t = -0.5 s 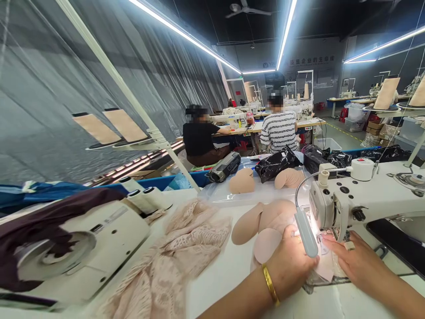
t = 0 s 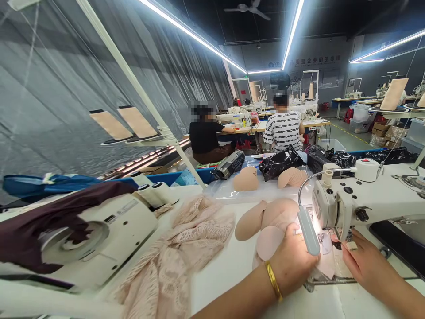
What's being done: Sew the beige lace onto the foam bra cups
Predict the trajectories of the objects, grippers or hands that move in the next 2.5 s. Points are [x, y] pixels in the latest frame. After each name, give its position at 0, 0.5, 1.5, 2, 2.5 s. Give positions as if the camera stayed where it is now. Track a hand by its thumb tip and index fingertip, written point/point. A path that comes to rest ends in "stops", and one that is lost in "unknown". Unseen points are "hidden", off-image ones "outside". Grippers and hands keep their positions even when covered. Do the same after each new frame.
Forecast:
foam bra cup with beige lace: [324, 262] [325, 265] [315, 261] stops
right hand: [344, 249]/[333, 245] [343, 250]/[333, 248] [341, 257]/[322, 248] [340, 256]/[325, 252] [339, 256]/[326, 253]

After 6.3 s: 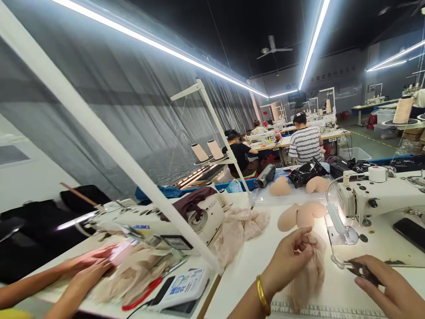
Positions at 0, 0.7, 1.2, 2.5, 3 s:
beige lace piece: [307, 273] [327, 277] [346, 271] [323, 261] [316, 271]
beige lace piece: hidden hidden [293, 293] [261, 251] [261, 251]
black thread snips: [363, 272] [358, 259] [362, 251] [400, 267] [400, 267]
left hand: [313, 251]/[312, 227] [260, 210]/[260, 196] [318, 256]/[322, 274] [318, 249]/[313, 249] [310, 246]/[305, 244]
right hand: [355, 279]/[347, 268] [345, 266]/[356, 279] [351, 254]/[348, 251] [335, 268]/[332, 256] [338, 250]/[343, 265]

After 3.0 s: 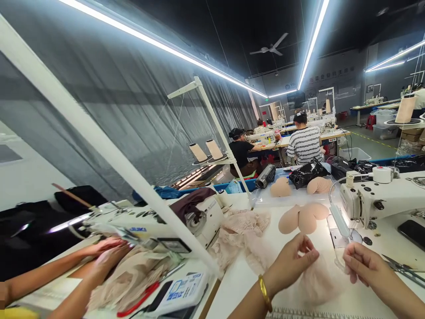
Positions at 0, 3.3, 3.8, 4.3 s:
beige lace piece: [320, 276] hidden hidden [343, 249]

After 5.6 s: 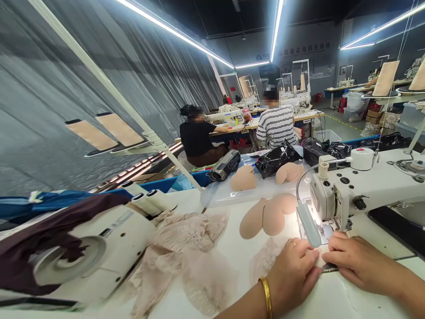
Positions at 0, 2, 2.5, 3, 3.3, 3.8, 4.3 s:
beige lace piece: [272, 259] hidden [307, 308] outside [321, 316] [322, 313] [323, 308]
foam bra cup: hidden hidden [311, 312] outside [327, 318] [328, 315] [328, 310]

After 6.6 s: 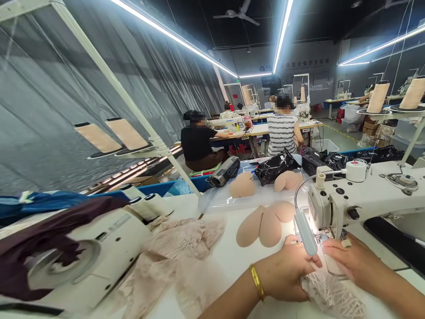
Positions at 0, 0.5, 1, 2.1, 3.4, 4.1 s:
beige lace piece: [330, 288] [321, 276] [324, 278] [329, 260] [325, 263] [325, 261]
foam bra cup: [325, 276] [320, 270] [321, 269] [324, 259] [326, 267] [325, 265]
left hand: [320, 300]/[314, 301] [309, 280]/[314, 292] [302, 267]/[303, 273] [315, 248]/[315, 238] [305, 263]/[311, 267] [308, 262]/[311, 267]

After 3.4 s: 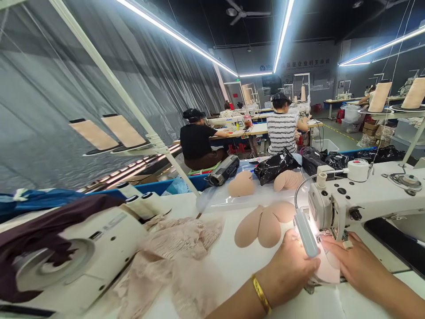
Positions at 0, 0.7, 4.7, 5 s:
beige lace piece: [197, 285] [197, 285] outside outside
left hand: [305, 264]/[311, 268] [309, 263]/[312, 268] [272, 312]/[271, 315] [254, 279]/[264, 310]
right hand: [342, 257]/[321, 247] [340, 252]/[323, 241] [316, 281]/[320, 292] [315, 282]/[311, 293]

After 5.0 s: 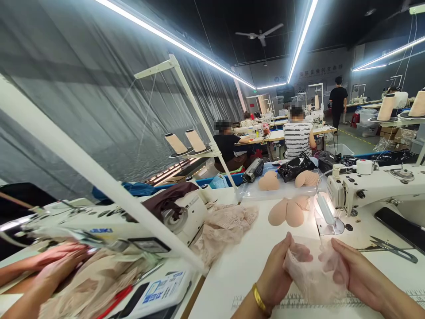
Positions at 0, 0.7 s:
beige lace piece: [316, 273] [306, 264]
left hand: [290, 230]/[295, 253] [297, 222]/[298, 222]
right hand: [329, 239]/[327, 249] [327, 238]/[326, 240]

